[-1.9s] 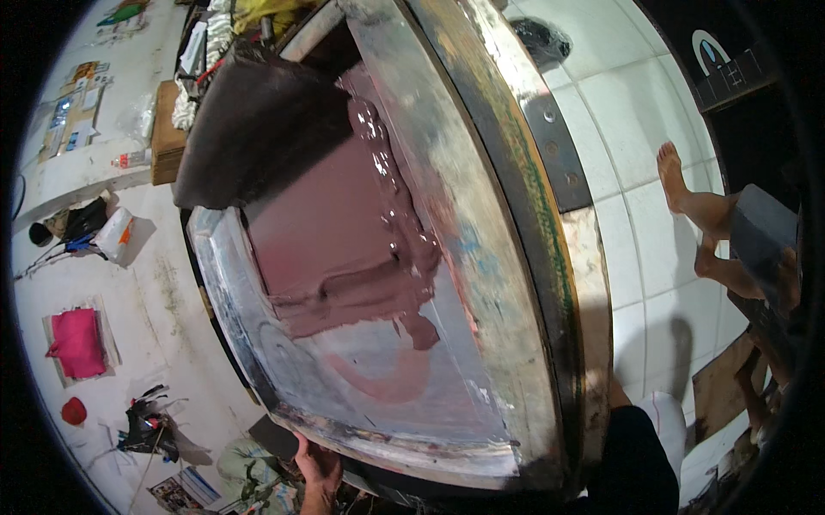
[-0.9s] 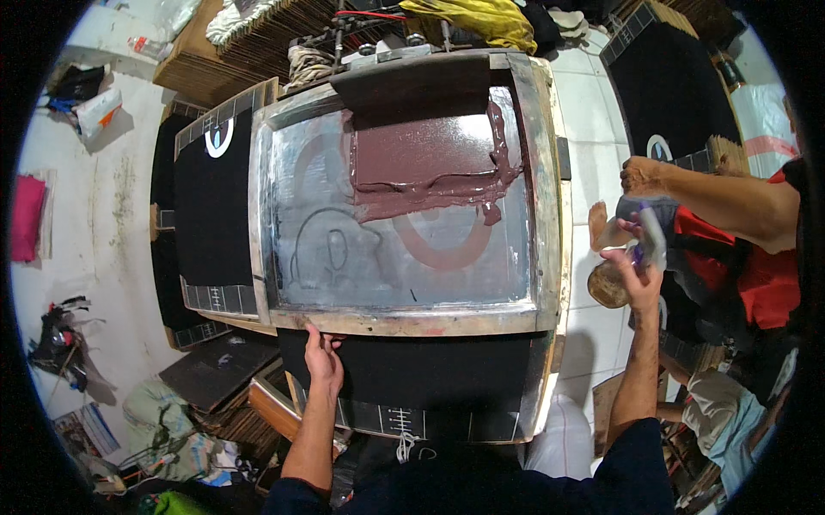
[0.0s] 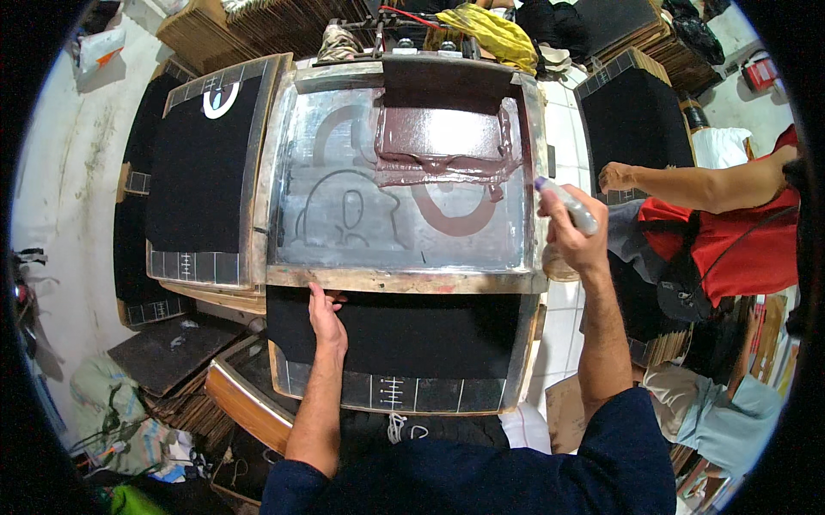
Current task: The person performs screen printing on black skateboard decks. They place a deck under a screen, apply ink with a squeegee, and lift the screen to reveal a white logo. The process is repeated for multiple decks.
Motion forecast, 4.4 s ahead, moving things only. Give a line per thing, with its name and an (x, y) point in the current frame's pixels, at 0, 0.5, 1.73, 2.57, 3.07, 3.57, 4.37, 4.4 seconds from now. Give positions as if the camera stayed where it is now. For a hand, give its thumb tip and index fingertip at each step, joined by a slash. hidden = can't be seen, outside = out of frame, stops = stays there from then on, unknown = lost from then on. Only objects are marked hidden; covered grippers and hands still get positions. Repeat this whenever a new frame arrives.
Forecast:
wooden screen printing frame: (402, 178) (405, 179) (389, 192) (391, 194) (408, 186) (403, 177) stops
dark squeegee: (445, 84) (445, 84) (445, 84) (445, 84) (445, 84) (443, 97) (451, 113) (452, 102)
spray bottle with purple nozzle: (565, 238) (582, 241) (539, 285) hidden hidden hidden hidden hidden
left hand: (309, 282)/(324, 278) (310, 283)/(328, 281) (263, 286)/(279, 295) (263, 296)/(279, 302) (306, 288)/(323, 306) (341, 294)/(342, 269) (338, 298)/(342, 276) (339, 298)/(342, 276)
right hand: (543, 192)/(543, 209) (572, 183)/(569, 197) (535, 284)/(540, 275) (478, 298)/(479, 282) (476, 83)/(484, 47) (460, 109)/(461, 87) (450, 122)/(454, 102) (448, 108)/(452, 88)

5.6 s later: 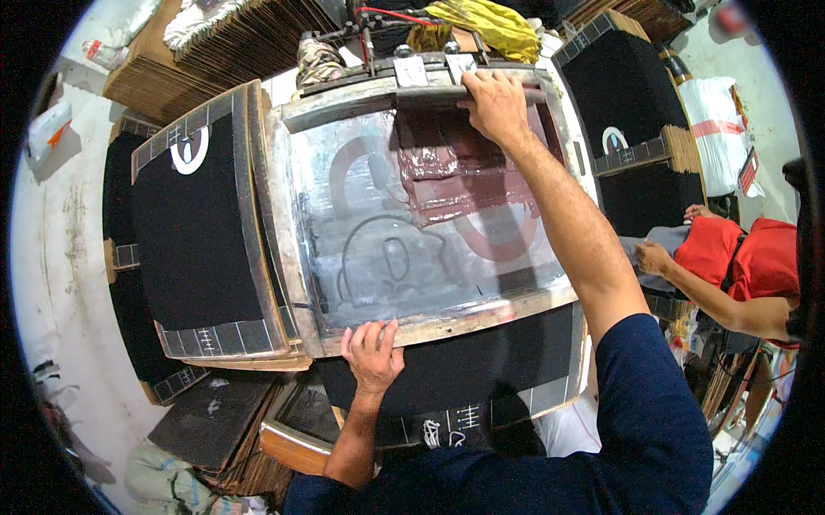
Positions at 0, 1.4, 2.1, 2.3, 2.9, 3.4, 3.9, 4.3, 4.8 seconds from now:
wooden screen printing frame: (423, 206) (423, 206) (423, 206) (423, 206) (421, 202) (456, 186) (438, 15) outside outside
dark squeegee: (464, 109) (481, 179) (457, 89) (467, 124) (456, 84) (544, 113) hidden hidden hidden
left hand: (392, 341)/(393, 323) (395, 342)/(390, 320) (396, 351)/(391, 329) (395, 349)/(391, 328) (395, 347)/(390, 326) (388, 358)/(370, 326) (285, 341)/(240, 321) (307, 371)/(306, 372) (336, 370)/(339, 369)
right hand: (471, 100)/(468, 84) (492, 167)/(486, 153) (464, 94)/(462, 72) (478, 124)/(472, 104) (470, 89)/(464, 58) (500, 309)/(532, 273) unknown

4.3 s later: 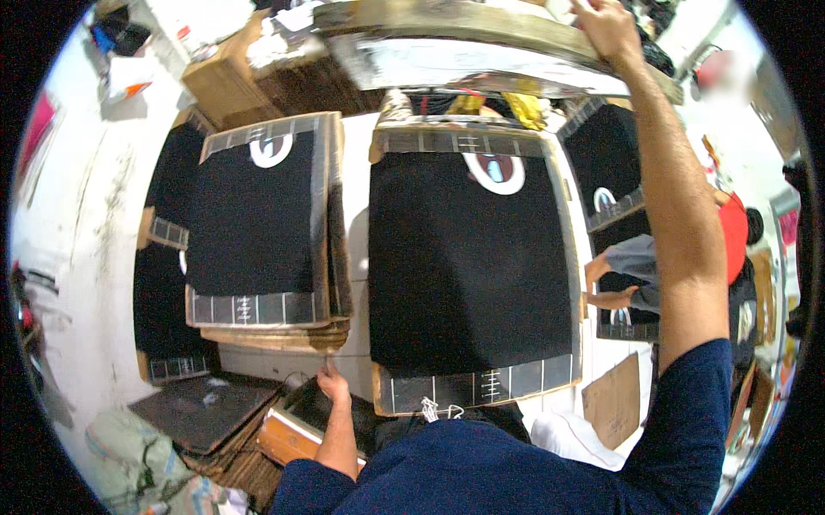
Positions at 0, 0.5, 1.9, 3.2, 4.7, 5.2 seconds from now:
wooden screen printing frame: (483, 51) (488, 52) (473, 67) (490, 51) (470, 51) (474, 54)
board with black printed fabric: (255, 221) (255, 221) (255, 221) (257, 225) (383, 284) (425, 268)
left hand: (329, 363)/(326, 367) (355, 369)/(357, 371) (352, 359)/(351, 359) (335, 318)/(319, 299) (331, 372)/(303, 373) (327, 349)/(322, 369)
right hand: outside/(580, 2) outside/(581, 10) (564, 12)/(565, 21) outside/(588, 8) outside/(557, 0) outside

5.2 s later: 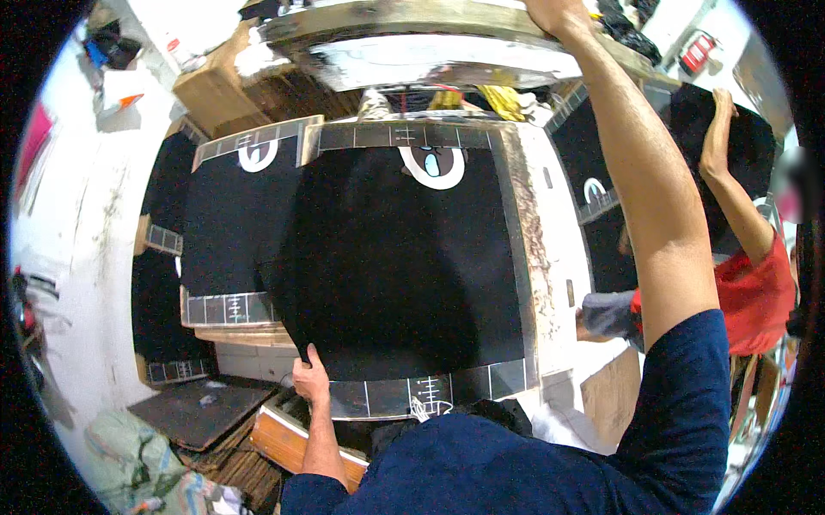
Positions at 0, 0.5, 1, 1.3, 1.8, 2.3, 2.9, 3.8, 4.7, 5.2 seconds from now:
wooden screen printing frame: (445, 49) (422, 51) (414, 50) (403, 54) (401, 55) (416, 33) (422, 34) (379, 47) (399, 51) (402, 37)
board with black printed fabric: (410, 264) (455, 263) (453, 265) (453, 264) (451, 264) (448, 258) (454, 240) (456, 246) (444, 248) (448, 248)
left hand: (312, 345)/(310, 365) (371, 358)/(349, 366) (369, 354)/(346, 362) (369, 352)/(347, 358) (368, 353)/(342, 352) (369, 357)/(338, 360) (480, 167)/(460, 134) (525, 203)/(524, 177) (557, 310)/(559, 271) (553, 268)/(544, 232)
right hand: outside outside outside outside outside outside (545, 48)/(539, 39) (595, 270)/(591, 271) (549, 53)/(545, 49) unknown

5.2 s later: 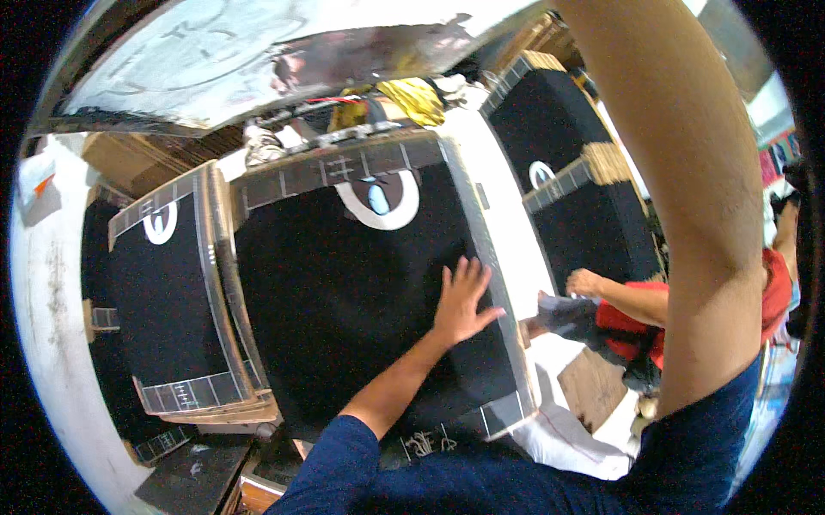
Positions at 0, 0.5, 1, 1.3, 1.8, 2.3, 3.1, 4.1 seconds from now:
wooden screen printing frame: (271, 54) (270, 35) (274, 36) (276, 52) (345, 235) (358, 257) stops
dark squeegee: hidden hidden hidden hidden (356, 127) (367, 159) (392, 202) (392, 199)
board with black printed fabric: (374, 296) (403, 391) stops
left hand: (499, 308)/(483, 265) (411, 205)/(380, 158) (409, 200)/(376, 155) (369, 158)/(339, 142) (261, 393)/(265, 348) (367, 381)/(342, 375) (347, 377)/(337, 355) (351, 375)/(340, 353)

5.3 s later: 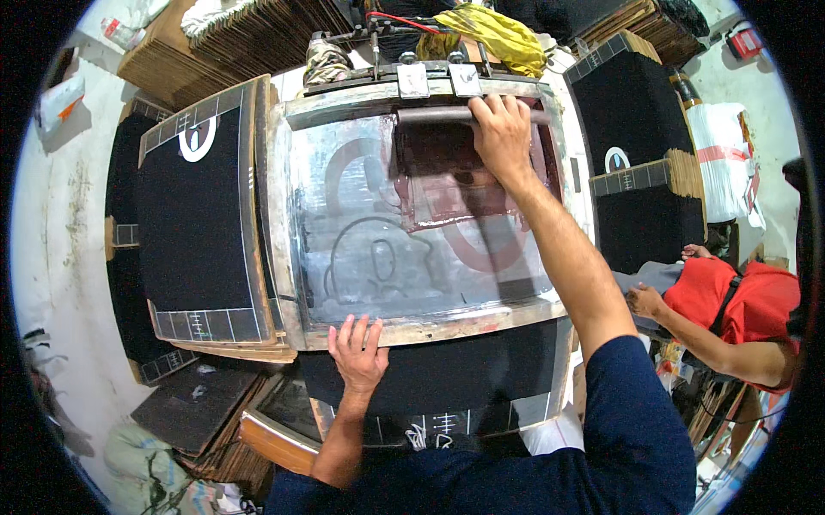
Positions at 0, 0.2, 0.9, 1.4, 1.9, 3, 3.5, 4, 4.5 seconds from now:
dark squeegee: (467, 129) (460, 113) (471, 197) (474, 121) (472, 185) (467, 128) (472, 115) (473, 130) (479, 210)
right hand: (477, 125)/(474, 112) (467, 104)/(461, 86) (483, 181)/(476, 168) (483, 104)/(482, 99) (477, 162)/(475, 159) (468, 127)/(472, 107) (473, 115)/(477, 98) (477, 131)/(480, 111) (497, 204)/(488, 190)

